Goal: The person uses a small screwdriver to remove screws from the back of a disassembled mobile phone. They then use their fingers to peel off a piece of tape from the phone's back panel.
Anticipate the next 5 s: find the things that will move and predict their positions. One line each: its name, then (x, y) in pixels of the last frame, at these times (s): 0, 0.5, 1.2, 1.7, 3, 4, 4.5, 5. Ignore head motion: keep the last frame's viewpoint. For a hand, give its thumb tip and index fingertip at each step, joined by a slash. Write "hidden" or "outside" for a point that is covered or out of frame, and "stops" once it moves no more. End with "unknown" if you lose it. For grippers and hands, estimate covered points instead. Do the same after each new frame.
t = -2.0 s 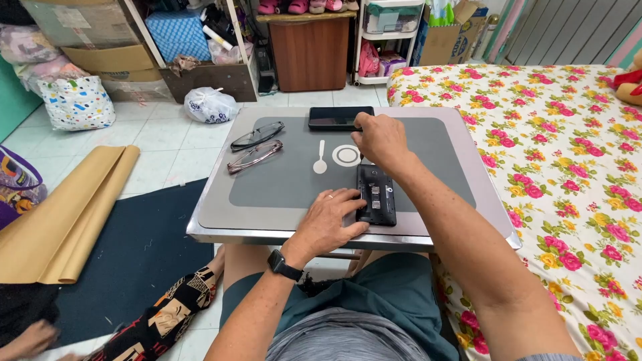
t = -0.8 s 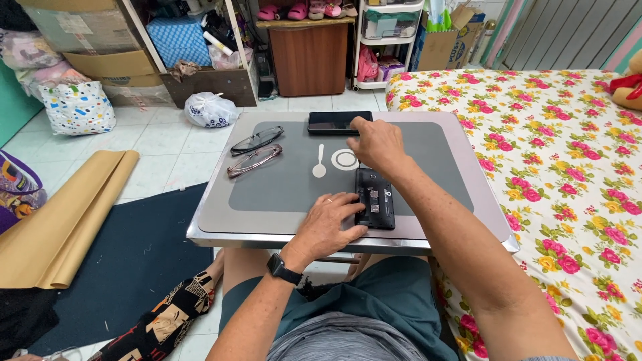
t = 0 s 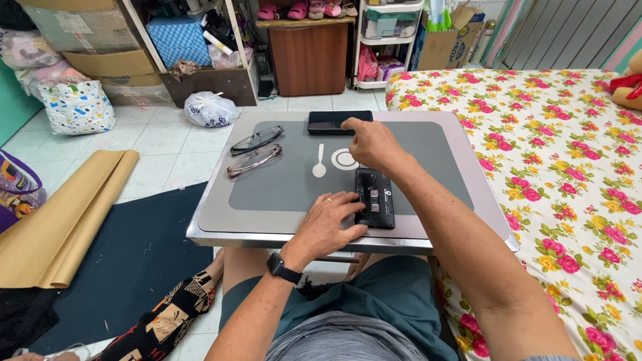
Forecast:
right hand: (356, 144)/(344, 126) (356, 144)/(347, 125) (343, 144)/(358, 138) (355, 139)/(351, 133) (357, 143)/(353, 134) (356, 142)/(348, 129) (358, 145)/(343, 133) (358, 141)/(355, 128)

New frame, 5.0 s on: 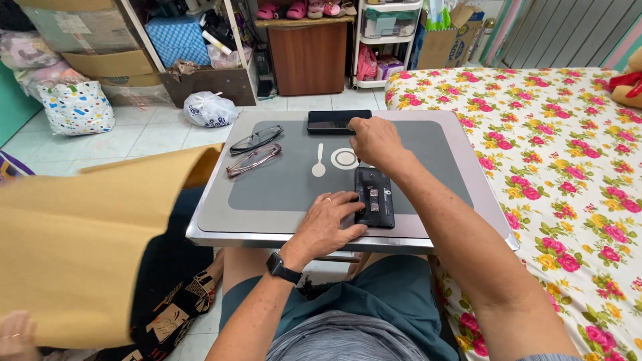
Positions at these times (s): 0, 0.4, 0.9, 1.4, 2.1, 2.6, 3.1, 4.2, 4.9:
left hand: (367, 228)/(365, 207) (367, 227)/(366, 207) (367, 230)/(365, 208) (362, 226)/(363, 207) (363, 227)/(363, 208) (363, 227)/(363, 208) (363, 228)/(363, 208) (351, 224)/(352, 216) (360, 195)/(355, 191)
right hand: (357, 140)/(354, 128) (358, 141)/(346, 127) (356, 145)/(351, 127) (366, 140)/(346, 128) (368, 139)/(346, 129) (358, 140)/(348, 130) (357, 136)/(355, 131) (367, 145)/(348, 134) (363, 142)/(345, 137)

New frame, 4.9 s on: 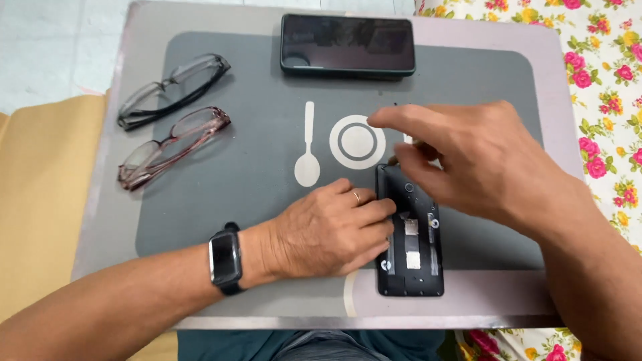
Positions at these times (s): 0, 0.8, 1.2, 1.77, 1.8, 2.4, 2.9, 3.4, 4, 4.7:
small brass screwdriver: (413, 152) (430, 157) (437, 156) (438, 152) (438, 149) (450, 75) (439, 142) (436, 156) (422, 166) (439, 151)
left hand: (387, 239)/(378, 228) (388, 234)/(383, 230) (390, 240)/(385, 233) (385, 246)/(388, 232) (385, 246)/(388, 232) (381, 164)/(380, 163) (372, 160)/(366, 161) (372, 164)/(361, 163) (373, 168)/(363, 161) (371, 169)/(366, 162)
right hand: (415, 141)/(379, 124) (429, 150)/(414, 119) (415, 156)/(421, 115) (435, 154)/(426, 113) (434, 154)/(428, 112) (454, 65)/(472, 39) (430, 121)/(441, 108) (427, 126)/(425, 130) (431, 156)/(406, 152) (425, 151)/(415, 119)

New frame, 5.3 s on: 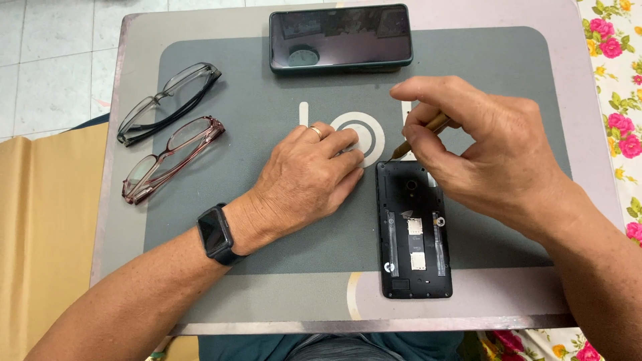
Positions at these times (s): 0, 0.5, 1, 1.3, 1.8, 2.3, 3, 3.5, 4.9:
small brass screwdriver: (421, 134) (417, 135) (417, 138) (417, 138) (412, 145) (409, 148) (412, 143) (435, 64) (446, 59)
left hand: (359, 166)/(352, 161) (358, 165)/(353, 160) (360, 168)/(355, 158) (360, 167)/(354, 159) (360, 165)/(352, 160) (360, 167)/(355, 157) (359, 166)/(355, 159) (347, 126)/(348, 120) (367, 94)/(367, 94)
right hand: (418, 122)/(398, 96) (415, 123)/(390, 99) (417, 124)/(391, 103) (418, 126)/(390, 104) (399, 142)/(379, 121) (420, 147)/(378, 124) (419, 134)/(386, 113) (444, 48)/(452, 15) (476, 38)/(467, 17)

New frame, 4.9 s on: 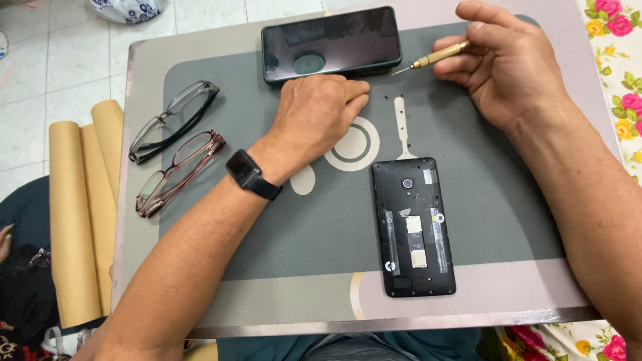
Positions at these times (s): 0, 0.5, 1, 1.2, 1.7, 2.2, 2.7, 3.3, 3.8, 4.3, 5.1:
small brass screwdriver: (439, 55) (457, 45) (476, 45) (475, 57) (406, 200) (400, 200) hidden hidden hidden hidden hidden
left hand: (363, 96)/(364, 96) (350, 95)/(336, 116) (353, 165)/(358, 166) (357, 171)/(359, 170) (364, 191)/(370, 172) (368, 191)/(370, 180) (360, 188)/(389, 183) (360, 187)/(386, 186) (347, 180)/(379, 183) (353, 181)/(382, 181) (358, 181)/(382, 181)
right hand: (466, 33)/(457, 13) (476, 35)/(477, 1) (485, 24)/(494, 30) (484, 49)/(491, 51) (418, 157)/(400, 164) (411, 162)/(396, 177) (383, 189)/(382, 191) (394, 181)/(372, 198) (402, 192)/(356, 194) (385, 199)/(363, 200) (403, 205)/(364, 209)

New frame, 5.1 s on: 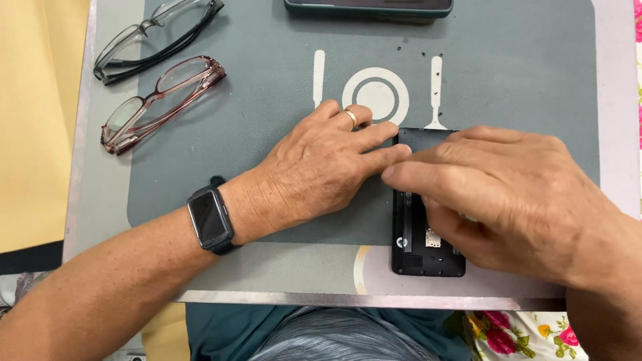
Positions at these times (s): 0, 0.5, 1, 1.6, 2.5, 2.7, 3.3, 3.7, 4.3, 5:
left hand: (376, 144)/(403, 147) (373, 156)/(397, 153) (365, 151)/(376, 157) (356, 153)/(379, 154) (361, 150)/(380, 155) (360, 152)/(377, 156) (363, 152)/(377, 156) (364, 152)/(375, 155) (363, 149)/(390, 150) (365, 149)/(367, 152)
right hand: (438, 176)/(397, 175) (432, 147)/(428, 178) (462, 163)/(414, 168) (430, 144)/(439, 179) (458, 169)/(417, 187) (435, 164)/(425, 185) (436, 158)/(424, 172) (433, 150)/(429, 169) (453, 168)/(418, 163) (442, 158)/(419, 147)

